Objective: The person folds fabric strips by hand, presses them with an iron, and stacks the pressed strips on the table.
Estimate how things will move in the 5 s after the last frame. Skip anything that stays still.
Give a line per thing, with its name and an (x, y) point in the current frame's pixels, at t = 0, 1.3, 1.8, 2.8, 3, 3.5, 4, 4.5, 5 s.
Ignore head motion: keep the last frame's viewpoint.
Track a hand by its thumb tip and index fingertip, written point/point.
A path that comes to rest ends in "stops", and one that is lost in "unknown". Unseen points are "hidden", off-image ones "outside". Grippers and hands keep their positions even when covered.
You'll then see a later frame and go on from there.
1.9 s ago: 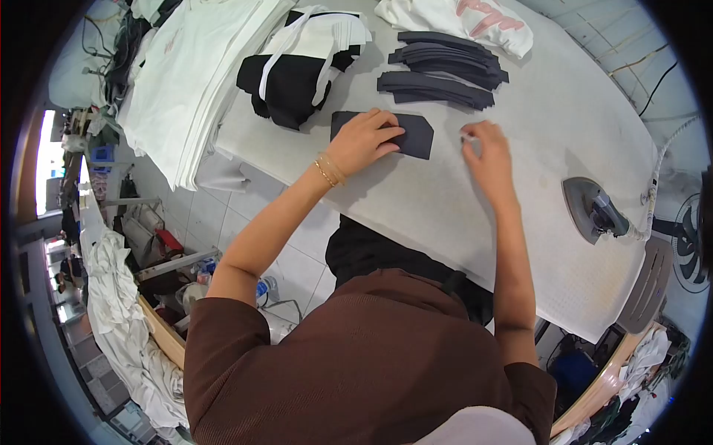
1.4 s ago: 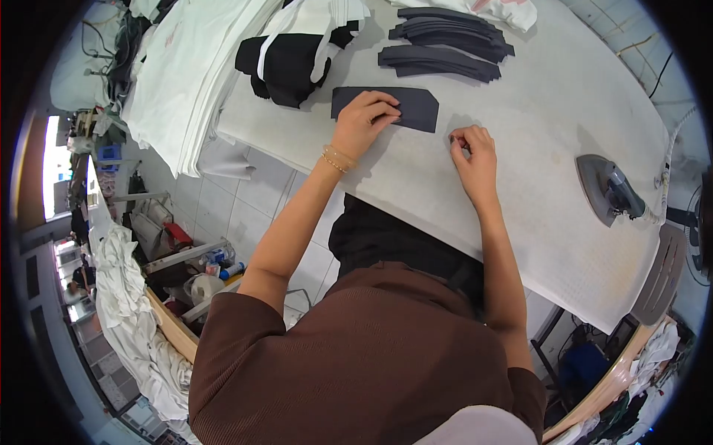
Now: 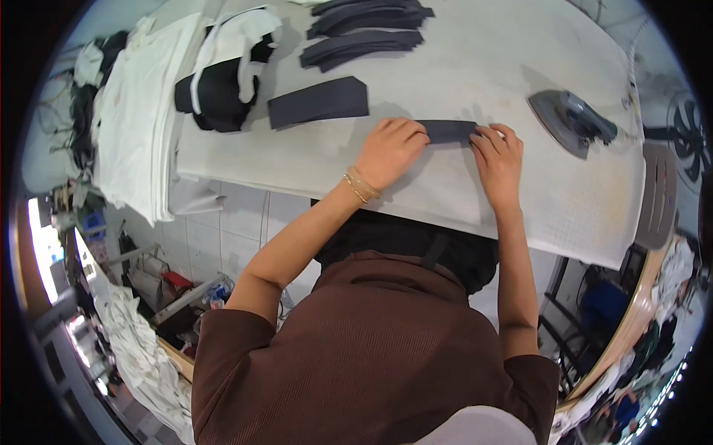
dark grey fabric strip: (437, 131) (456, 150) (457, 149) (461, 149) (462, 147) (476, 135) (499, 98) (477, 128) (475, 128)
left hand: (417, 147)/(423, 140) (421, 143)/(413, 140) (482, 205)/(496, 171) (445, 148)/(445, 127) (426, 135)/(423, 125) (441, 125)/(444, 118) (463, 86)/(467, 81) (442, 125)/(441, 120) (441, 117)/(433, 113)
right hand: (475, 147)/(474, 139) (497, 162)/(503, 166) (496, 162)/(504, 166) (497, 164)/(503, 161) (502, 160)/(507, 159) (510, 157)/(518, 143) (536, 132)/(537, 124) (513, 156)/(517, 153) (511, 150)/(516, 153)

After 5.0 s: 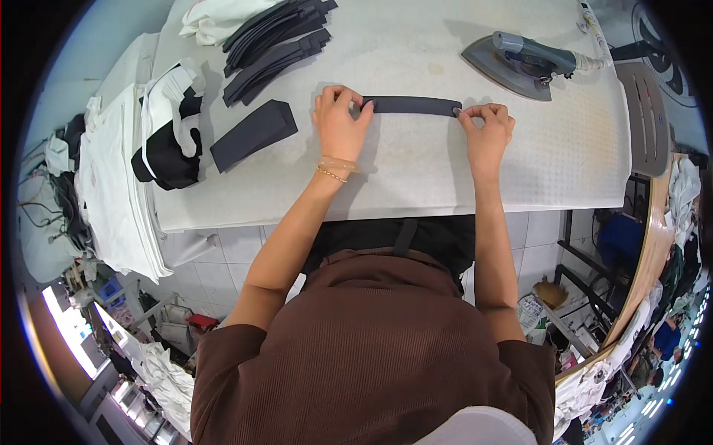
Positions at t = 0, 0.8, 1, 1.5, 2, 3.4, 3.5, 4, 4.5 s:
grey steam iron: (517, 65) (517, 65) (517, 65) (517, 65) (517, 65) (516, 65) (518, 69) (507, 95) (503, 98)
left hand: (370, 106)/(360, 106) (385, 107)/(380, 94) (437, 138)/(443, 113) (449, 154)/(439, 109) (456, 162)/(446, 116) (458, 159)/(445, 113) (457, 159)/(446, 113) (453, 161)/(449, 119) (445, 165)/(438, 126)

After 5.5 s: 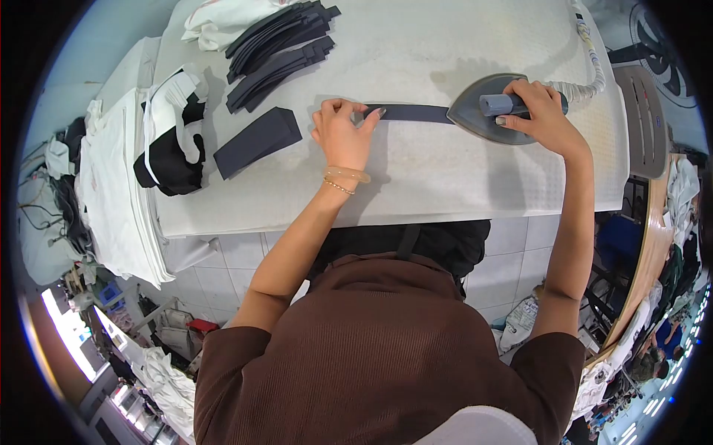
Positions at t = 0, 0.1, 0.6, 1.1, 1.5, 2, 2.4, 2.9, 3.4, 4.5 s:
dark grey fabric strip: (408, 112) (407, 112) (409, 107) (407, 107) (406, 107) (406, 108) (403, 109) (387, 109) (374, 109) (365, 113)
grey steam iron: (501, 108) (502, 108) (498, 104) (497, 103) (496, 104) (486, 106) (472, 106) (450, 103) (436, 102) (397, 95)
left hand: (377, 116)/(363, 112) (373, 117)/(361, 115) (367, 114)/(359, 114) (367, 115)/(359, 116) (367, 115)/(359, 116) (366, 115)/(358, 115) (366, 115)/(358, 116) (367, 115)/(360, 116) (364, 115)/(355, 114) (319, 99)/(308, 102)
right hand: (503, 123)/(509, 100) (502, 123)/(509, 101) (502, 123)/(508, 99) (506, 123)/(508, 98) (504, 123)/(507, 99) (491, 124)/(497, 103) (474, 122)/(485, 97) (448, 121)/(461, 94) (431, 119)/(445, 91) (389, 100)/(409, 76)

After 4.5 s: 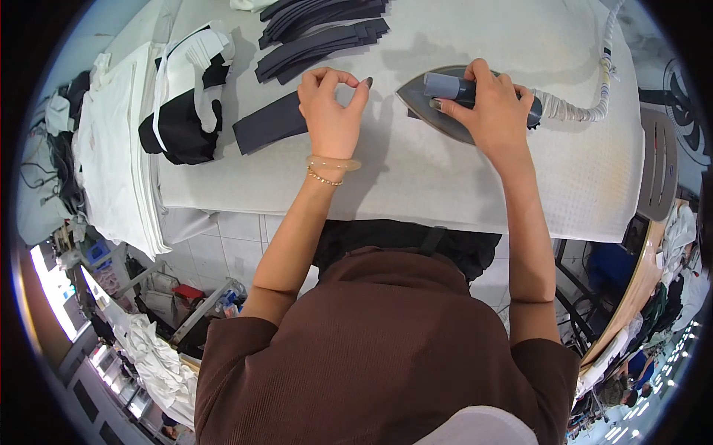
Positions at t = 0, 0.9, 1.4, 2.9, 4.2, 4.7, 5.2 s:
dark grey fabric strip: hidden hidden hidden hidden (284, 118) (359, 99) (466, 120)
grey steam iron: (457, 102) (486, 124) (544, 132) (578, 111) stops
left hand: (368, 86)/(355, 86) (357, 103)/(347, 103) (409, 119)/(401, 100) (328, 36)/(327, 26) (296, 121)/(292, 116) (338, 116)/(338, 108) (440, 126)/(440, 122)
right hand: (443, 104)/(470, 85) (476, 130)/(500, 109) (545, 144)/(558, 120) (478, 31)/(482, 19) (422, 104)/(421, 92) (396, 107)/(393, 101) (501, 148)/(507, 144)

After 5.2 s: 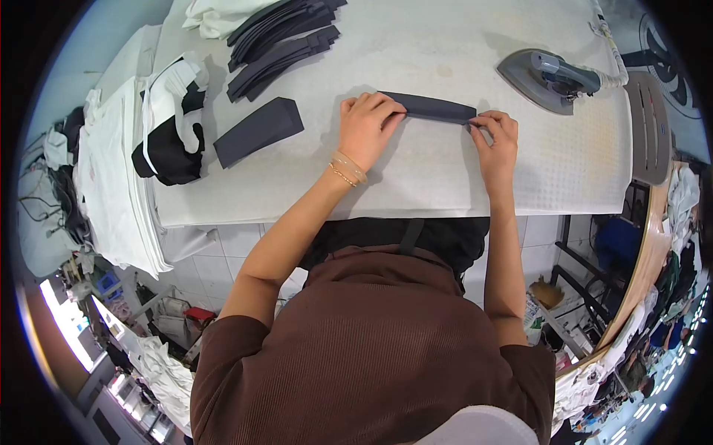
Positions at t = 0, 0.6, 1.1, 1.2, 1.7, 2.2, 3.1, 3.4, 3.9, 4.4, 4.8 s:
grey steam iron: (546, 79) (546, 79) (546, 79) (546, 79) (546, 79) (546, 79) (543, 79) (539, 81) (519, 103) stops
left hand: (401, 116)/(400, 113) (400, 96)/(392, 96) (395, 94)/(385, 95) (394, 94)/(385, 95) (392, 94)/(384, 94) (464, 150)/(469, 122) (468, 159)/(468, 122) (465, 160)/(468, 125) (462, 167)/(458, 132) (459, 166)/(452, 133) (436, 132)/(424, 104)
right hand: (469, 129)/(474, 124) (475, 121)/(478, 123) (475, 121)/(478, 123) (475, 121)/(478, 123) (473, 120)/(478, 123) (474, 121)/(481, 125) (564, 53)/(567, 57) (556, 57)/(554, 59) (534, 84)/(530, 89) (521, 119)/(525, 98) (522, 121)/(524, 97)

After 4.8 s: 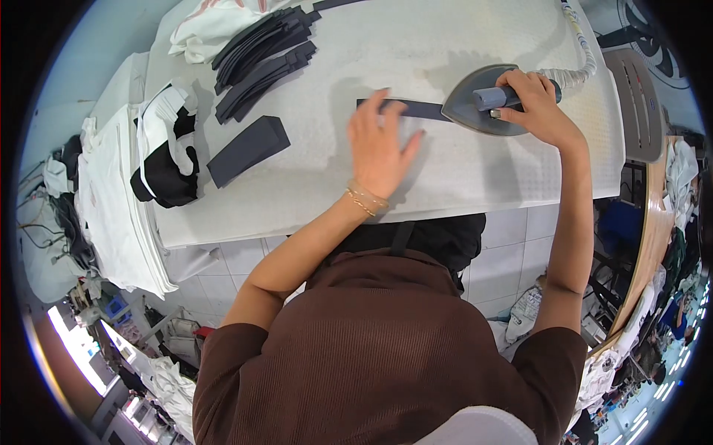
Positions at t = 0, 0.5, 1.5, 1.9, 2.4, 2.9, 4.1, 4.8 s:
dark grey fabric strip: (408, 108) (402, 107) (403, 109) (403, 109) (399, 109) (374, 109) (363, 107) (363, 107)
grey steam iron: (496, 100) (495, 100) (495, 100) (490, 101) (468, 103) (437, 97) (414, 103) (397, 101)
left hand: (416, 135)/(401, 108) (364, 112)/(357, 113) (359, 113)/(352, 114) (357, 113)/(345, 109) (356, 113)/(342, 108) (357, 113)/(342, 107) (346, 108)/(330, 101) (303, 99)/(289, 106)
right hand: (502, 113)/(502, 89) (503, 114)/(502, 92) (500, 116)/(502, 92) (495, 117)/(499, 92) (466, 115)/(475, 87) (427, 106)/(441, 77) (400, 118)/(412, 87) (379, 108)/(393, 78)

